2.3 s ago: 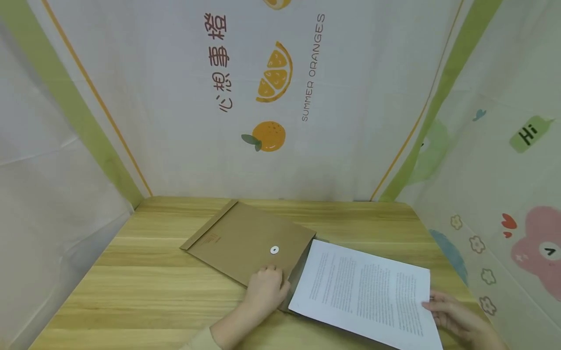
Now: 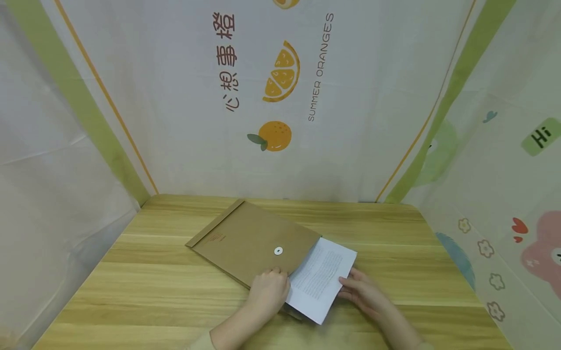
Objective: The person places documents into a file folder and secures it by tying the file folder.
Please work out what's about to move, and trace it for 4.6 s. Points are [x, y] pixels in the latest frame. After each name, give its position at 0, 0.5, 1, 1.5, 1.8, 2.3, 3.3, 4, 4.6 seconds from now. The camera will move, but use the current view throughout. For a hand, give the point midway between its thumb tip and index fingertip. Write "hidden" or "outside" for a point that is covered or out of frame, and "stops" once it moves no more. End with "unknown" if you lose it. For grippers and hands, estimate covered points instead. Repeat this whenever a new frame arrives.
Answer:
white printed document: [319, 279] [310, 276] [304, 273] hidden hidden hidden hidden hidden hidden
left hand: [278, 284] [279, 284] [280, 284] [283, 284] [283, 284] [286, 291] [226, 236] [201, 227] [198, 236]
right hand: [333, 275] [316, 268] [303, 265] [293, 261] [291, 261] [305, 267] [335, 270] [325, 275] [323, 273]

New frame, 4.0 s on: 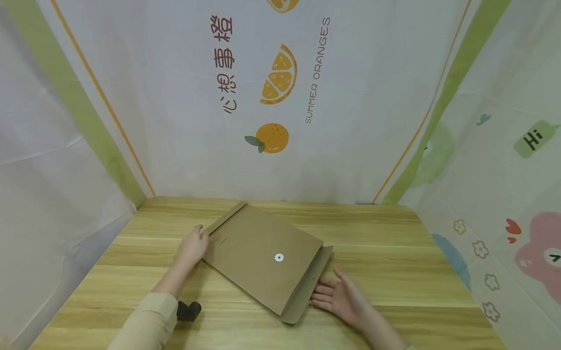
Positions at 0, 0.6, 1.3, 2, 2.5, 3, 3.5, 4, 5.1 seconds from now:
brown string-tie file folder: [261, 257] [261, 256] [264, 254] [287, 227] [298, 213] [298, 222] [310, 224] [305, 234] [301, 229]
left hand: [198, 229] [195, 238] [197, 246] [215, 242] [227, 243] [231, 237] [232, 230] [250, 230] [260, 188]
right hand: [323, 276] [320, 275] [325, 271] [348, 244] [341, 230] [350, 221] [362, 205] [350, 194] [336, 180]

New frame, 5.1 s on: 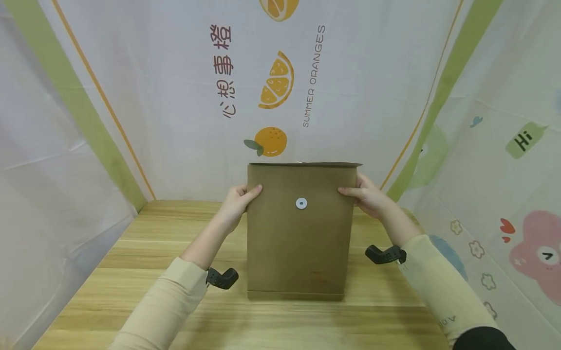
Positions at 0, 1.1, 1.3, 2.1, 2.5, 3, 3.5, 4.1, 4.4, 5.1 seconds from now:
brown string-tie file folder: [299, 230] [295, 231] [296, 231] [295, 232] [296, 240] [296, 242] [296, 245] stops
left hand: [258, 190] [236, 174] [247, 176] [252, 181] [253, 185] [253, 185] [256, 186] [258, 185] [258, 185] [254, 189]
right hand: [333, 182] [341, 166] [341, 166] [341, 165] [341, 168] [339, 174] [332, 176] [297, 182] [289, 182] [284, 186]

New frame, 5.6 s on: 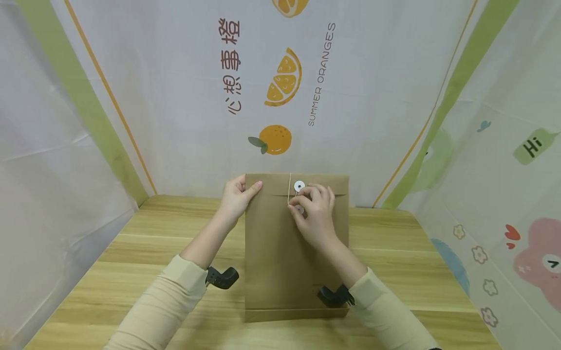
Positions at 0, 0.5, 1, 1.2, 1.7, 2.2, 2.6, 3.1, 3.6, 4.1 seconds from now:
brown string-tie file folder: [296, 247] [295, 248] [294, 249] [293, 248] [294, 248] [288, 244] [294, 243] [310, 253] [312, 274] [310, 279]
left hand: [257, 184] [256, 185] [253, 186] [253, 187] [253, 185] [246, 183] [244, 188] [240, 219] [242, 267] [240, 288]
right hand: [285, 207] [283, 241] [281, 282] [286, 299] [295, 301] [332, 267] [343, 273] [365, 245] [354, 239] [348, 234]

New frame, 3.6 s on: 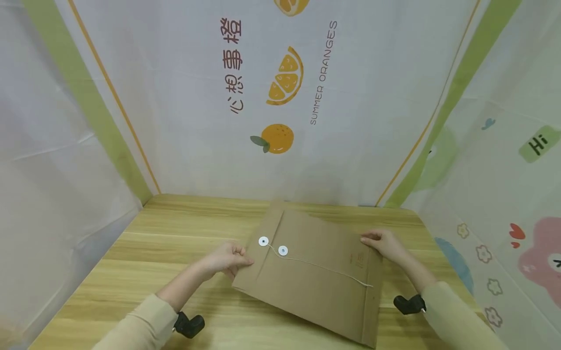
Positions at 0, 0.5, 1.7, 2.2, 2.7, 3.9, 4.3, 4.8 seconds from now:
left hand: [244, 265] [242, 285] [255, 277] [257, 279] unknown
right hand: [357, 238] [351, 233] [341, 241] [317, 276] [319, 279] [307, 250] [293, 241] [274, 237]

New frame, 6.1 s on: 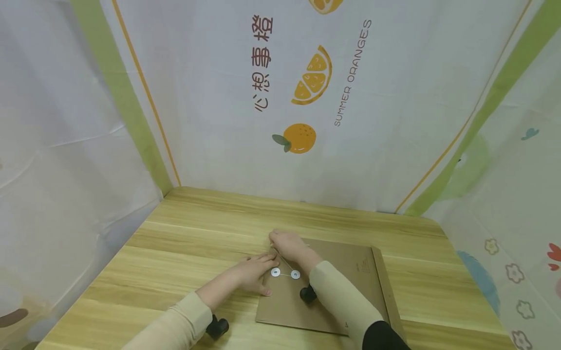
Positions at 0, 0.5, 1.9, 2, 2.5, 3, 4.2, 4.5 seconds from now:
left hand: [272, 279] [271, 280] [275, 254] [274, 253] [265, 254] [250, 270] [288, 315] [308, 332]
right hand: [267, 248] [268, 246] [285, 253] stops

